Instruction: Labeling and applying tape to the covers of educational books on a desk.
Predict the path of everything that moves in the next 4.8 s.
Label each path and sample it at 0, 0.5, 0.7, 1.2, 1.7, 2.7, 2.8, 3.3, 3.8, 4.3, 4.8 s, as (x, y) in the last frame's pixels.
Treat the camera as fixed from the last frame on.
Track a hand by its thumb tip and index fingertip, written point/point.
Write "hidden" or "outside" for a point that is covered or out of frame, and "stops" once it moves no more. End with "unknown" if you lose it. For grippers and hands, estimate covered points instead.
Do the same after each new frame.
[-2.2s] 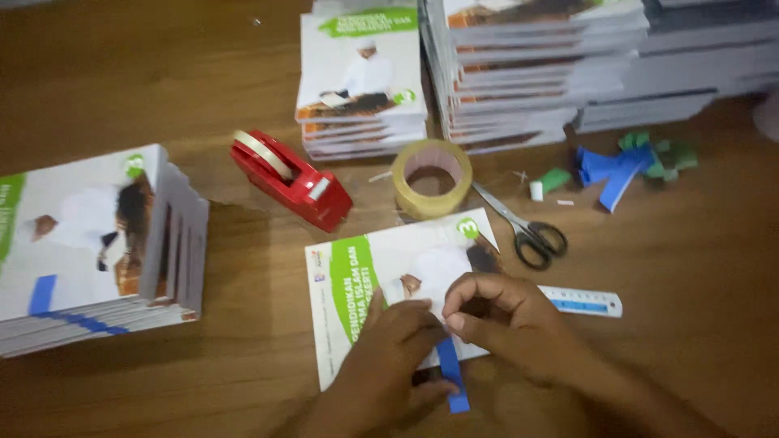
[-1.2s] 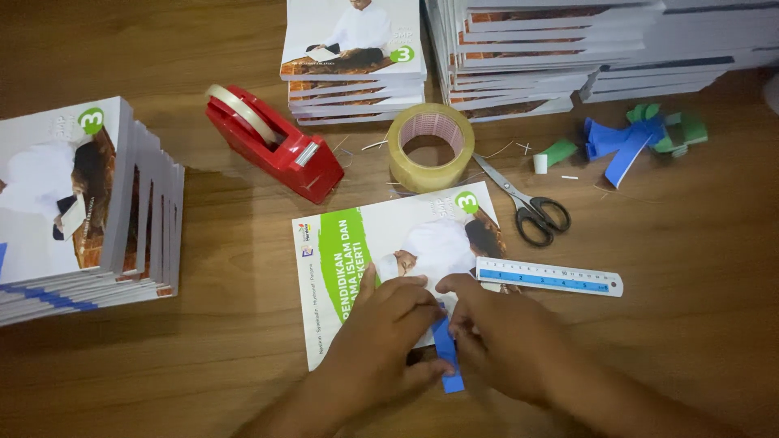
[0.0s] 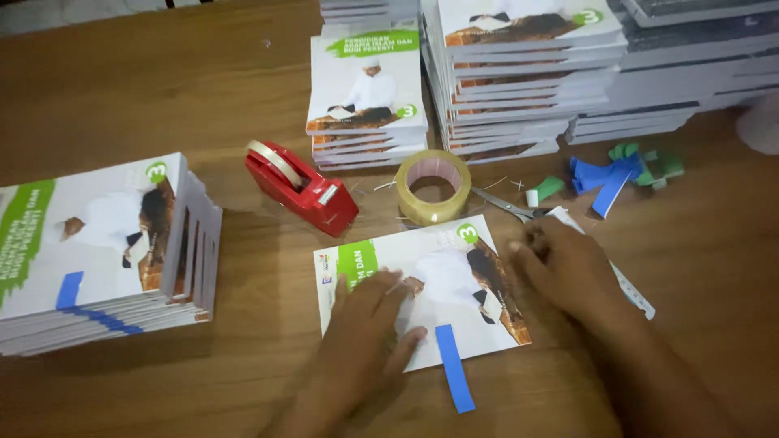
roll of clear yellowish packing tape: (433, 186) (433, 175) (450, 168) (548, 315) (618, 314) (632, 329) (642, 328) (641, 314) (676, 321) (678, 310) (681, 314)
white and blue ruler: (605, 264) (620, 254) stops
left hand: (419, 340)/(414, 293) (414, 314)/(396, 265) (408, 304)/(385, 259) (503, 349)/(513, 305) (503, 278)/(508, 235) (595, 286)/(603, 245) (591, 291)/(607, 268) (535, 264)/(558, 208) (655, 352)/(638, 345) (610, 360)/(599, 301) (535, 250)/(537, 212)
right hand: (516, 253)/(524, 246) (455, 212)/(440, 198) (464, 223)/(459, 196) (560, 359)/(548, 312) (623, 357)/(603, 319) (667, 372)/(646, 330) (678, 371)/(657, 326) (661, 361)/(654, 324) (639, 368)/(649, 334) (698, 358)/(689, 323) (702, 363)/(685, 327)

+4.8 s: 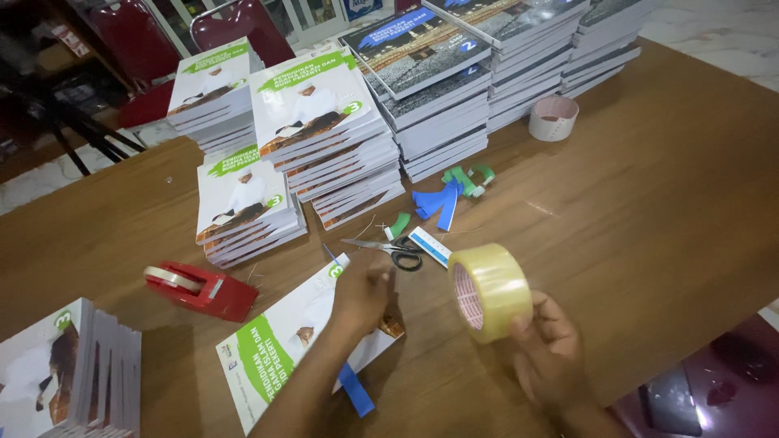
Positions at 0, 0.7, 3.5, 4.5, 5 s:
roll of clear yellowish packing tape: (489, 292) (456, 333) (407, 409) (373, 399) (369, 403)
left hand: (391, 278)/(383, 248) (417, 364)/(423, 349) outside outside outside
right hand: (517, 324)/(507, 300) (457, 397)/(465, 365) outside outside/(405, 427) outside/(401, 426)

